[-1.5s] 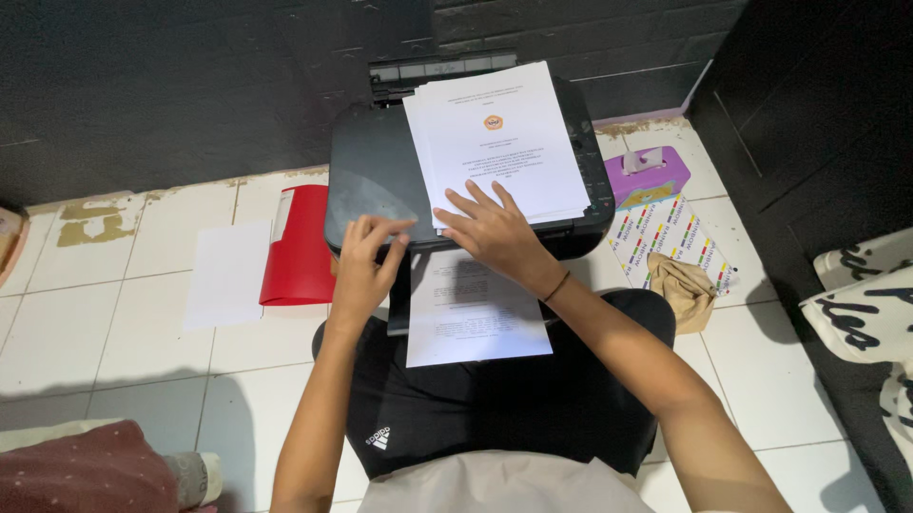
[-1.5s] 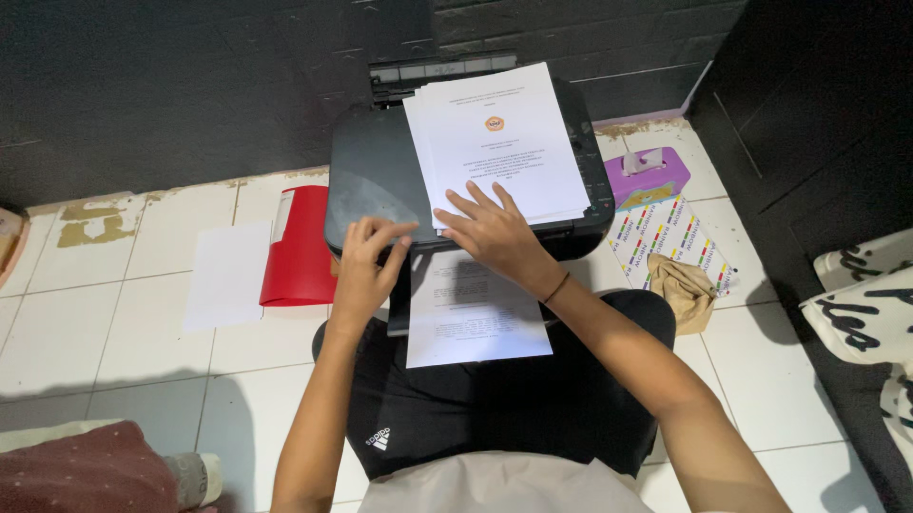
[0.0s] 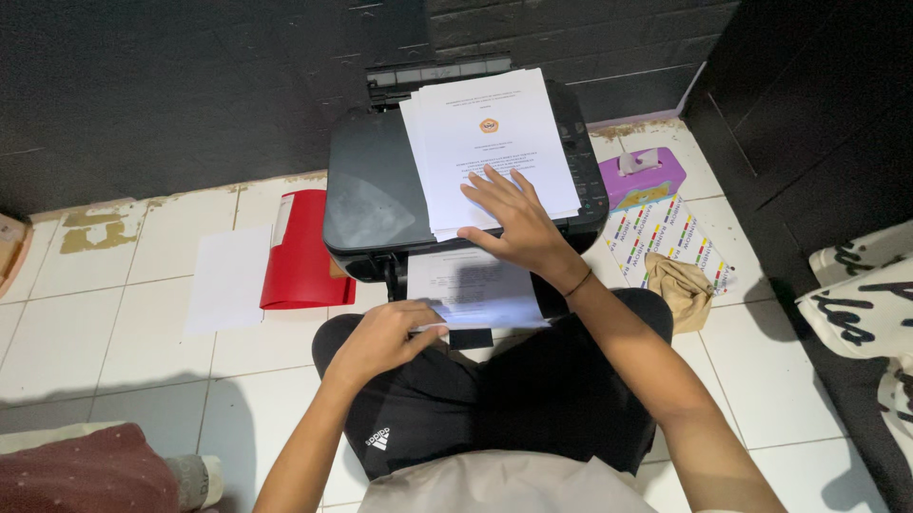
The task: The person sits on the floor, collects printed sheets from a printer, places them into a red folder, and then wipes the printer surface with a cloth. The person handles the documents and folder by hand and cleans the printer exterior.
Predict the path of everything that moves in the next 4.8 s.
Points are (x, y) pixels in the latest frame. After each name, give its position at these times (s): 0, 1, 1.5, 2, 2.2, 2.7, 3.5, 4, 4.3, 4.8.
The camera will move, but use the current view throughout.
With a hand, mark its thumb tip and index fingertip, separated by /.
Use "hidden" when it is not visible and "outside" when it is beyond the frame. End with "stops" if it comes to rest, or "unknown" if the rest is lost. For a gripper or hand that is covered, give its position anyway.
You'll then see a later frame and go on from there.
printed white sheet: (474, 292) (432, 244) (423, 144) (407, 128) (397, 129) (393, 142) (368, 150) (314, 191) (331, 197) (329, 199)
left hand: (444, 330)/(438, 327) (357, 244)/(354, 241) (320, 169)/(269, 132) (403, 174)/(393, 138) (361, 157)/(369, 131) (348, 156)/(355, 129) (311, 160)/(313, 134) (264, 188)/(262, 165) (277, 191)/(282, 177) (277, 192)/(283, 176)
right hand: (458, 237)/(463, 190) (521, 235)/(475, 214) (499, 170)/(514, 203) (429, 210)/(404, 178) (456, 175)/(449, 132) (483, 161)/(484, 150) (489, 163)/(483, 153) (449, 250)/(445, 187) (449, 237)/(449, 199) (447, 229)/(442, 200)

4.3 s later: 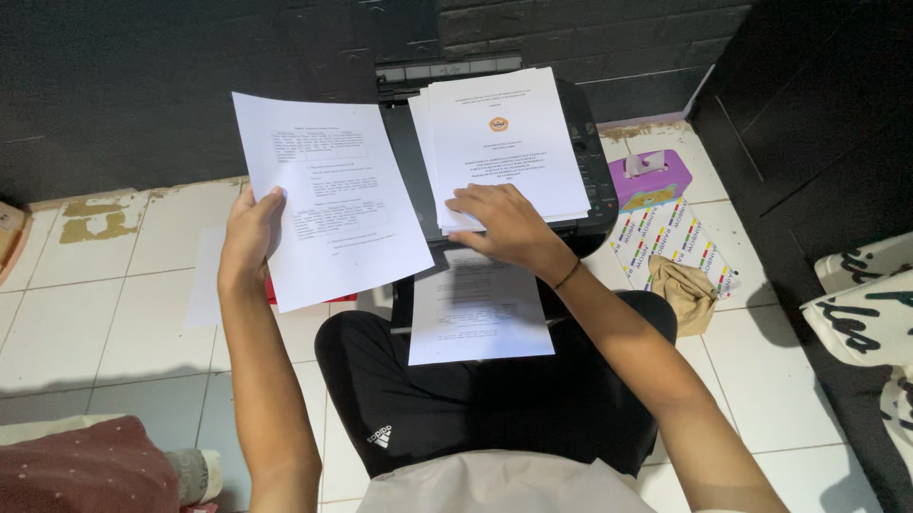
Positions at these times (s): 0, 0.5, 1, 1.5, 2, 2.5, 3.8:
stack of printed pages with logo cover: (501, 148) (501, 148) (499, 147) (498, 147) (503, 145) (524, 123) (530, 161)
printed white sheet: (332, 197) (330, 199) (330, 197) (334, 199) (356, 204) (431, 167) hidden
left hand: (278, 191)/(283, 176) (277, 192)/(284, 176) (278, 191)/(283, 174) (282, 192)/(289, 175) (301, 196)/(307, 177) (379, 158)/(374, 147) (436, 154)/(416, 129)
right hand: (452, 239)/(452, 201) (450, 231)/(444, 201) (463, 220)/(447, 219) (451, 245)/(452, 231) (497, 169)/(502, 142) (540, 145)/(553, 120) (461, 239)/(470, 214)

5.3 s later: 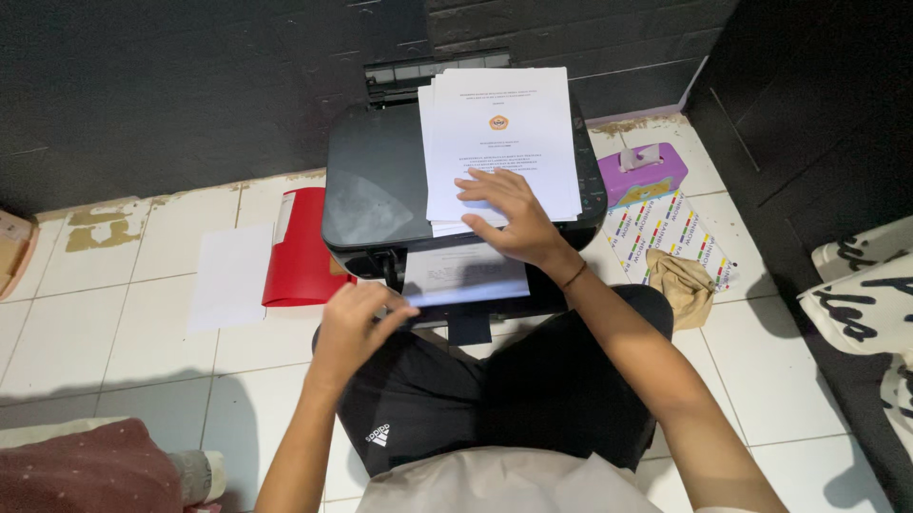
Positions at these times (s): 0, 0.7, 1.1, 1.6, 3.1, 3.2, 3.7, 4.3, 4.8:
stack of printed pages with logo cover: (499, 150) (499, 150) (499, 150) (499, 150) (506, 135) (502, 133) (464, 160) (452, 119) (446, 60)
printed white sheet: (465, 278) (430, 185) (398, 167) (309, 157) (387, 181) (406, 176) hidden hidden hidden
left hand: (414, 309)/(395, 306) (339, 194)/(288, 160) (417, 218)/(379, 149) (262, 169)/(264, 141) (343, 171)/(346, 155) (358, 162)/(363, 154) (403, 127)/(423, 132) (400, 133)/(398, 114) (359, 65)/(342, 32)
right hand: (465, 222)/(462, 203) (480, 181)/(470, 169) (422, 184)/(388, 158) (451, 199)/(438, 175) (497, 164)/(499, 149) (497, 164)/(499, 151) (437, 226)/(430, 207) (505, 117)/(553, 68) (514, 57)/(528, 26)

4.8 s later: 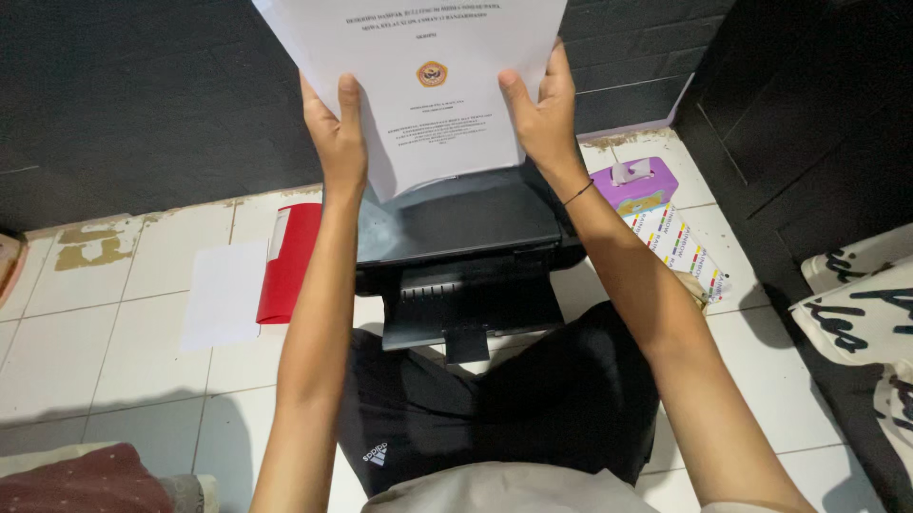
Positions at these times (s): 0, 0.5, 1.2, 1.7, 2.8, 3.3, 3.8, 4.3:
stack of printed pages with logo cover: (432, 86) (435, 108) (444, 100) (447, 97) (444, 86) (450, 89) (507, 146) (525, 160)
left hand: (348, 84)/(331, 51) (368, 98)/(345, 75) (375, 93)/(355, 69) (377, 99)/(378, 93) (370, 119)/(388, 115) (383, 117)/(396, 118) (468, 165)/(447, 151) (474, 178)/(458, 165)
right hand: (503, 75)/(516, 45) (499, 98)/(506, 70) (501, 87)/(511, 61) (501, 90)/(500, 85) (509, 105)/(505, 103) (514, 98)/(511, 100) (559, 135)/(554, 135) (575, 144)/(574, 142)

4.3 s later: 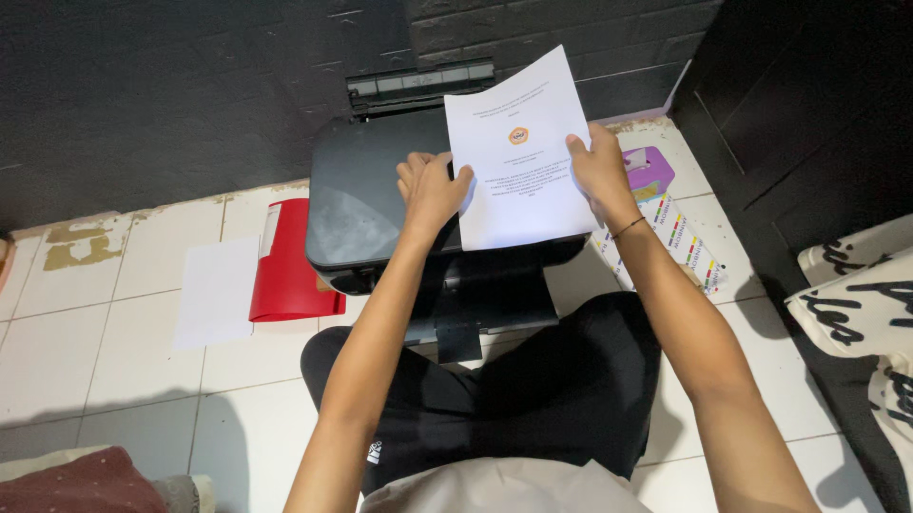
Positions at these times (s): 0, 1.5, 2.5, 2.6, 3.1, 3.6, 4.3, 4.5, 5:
red clip folder: (290, 262) (290, 262) (288, 268) (287, 267) (287, 264) (169, 179) (303, 116) (342, 126) (393, 156)
left hand: (470, 172)/(454, 160) (266, 189)/(265, 176) (266, 304)/(239, 310) (271, 309)/(238, 308) (271, 309)/(242, 311) (195, 276)/(165, 273) (286, 238)/(275, 210) (320, 242)/(299, 219) (389, 267)/(314, 205)
right hand: (571, 137)/(570, 135) (465, 161)/(483, 125) (241, 246)/(236, 223) (236, 247)/(228, 226) (242, 221)/(235, 200) (299, 156)/(293, 136) (403, 151)/(394, 104) (439, 158)/(428, 110) (469, 172)/(458, 136)

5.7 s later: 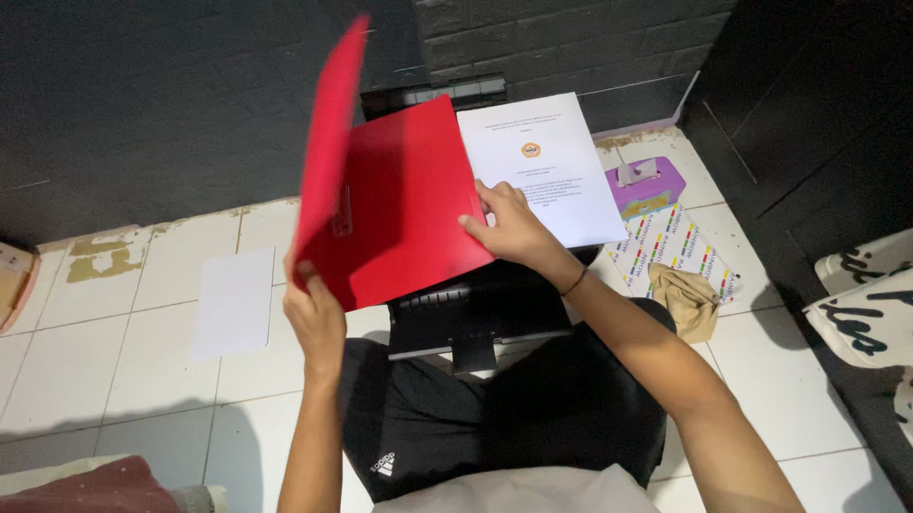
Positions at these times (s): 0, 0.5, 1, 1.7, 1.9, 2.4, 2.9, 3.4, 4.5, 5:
stack of printed pages with logo cover: (539, 171) (539, 171) (543, 171) (568, 154) (625, 131) (532, 138) (478, 185) (486, 184) (489, 179) (480, 183)
red clip folder: (364, 200) (324, 214) (331, 212) (352, 210) (364, 208) (379, 201) (378, 197) (386, 200) stops
left hand: (309, 276)/(300, 245) (260, 279)/(281, 270) (269, 270)/(281, 254) (283, 270)/(310, 254) (298, 268)/(312, 250) (325, 263)/(324, 247) (312, 254)/(214, 291) (389, 232)/(365, 192) (390, 153)/(378, 153) (394, 158)/(385, 157)
right hand: (464, 225)/(471, 184) (580, 127)/(602, 122) (575, 137)/(582, 143) (620, 115)/(628, 109) (695, 92)/(708, 83) (595, 104)/(605, 98) (521, 143)/(527, 139) (529, 141)/(535, 138) (530, 140)/(538, 136) (522, 140)/(530, 139)

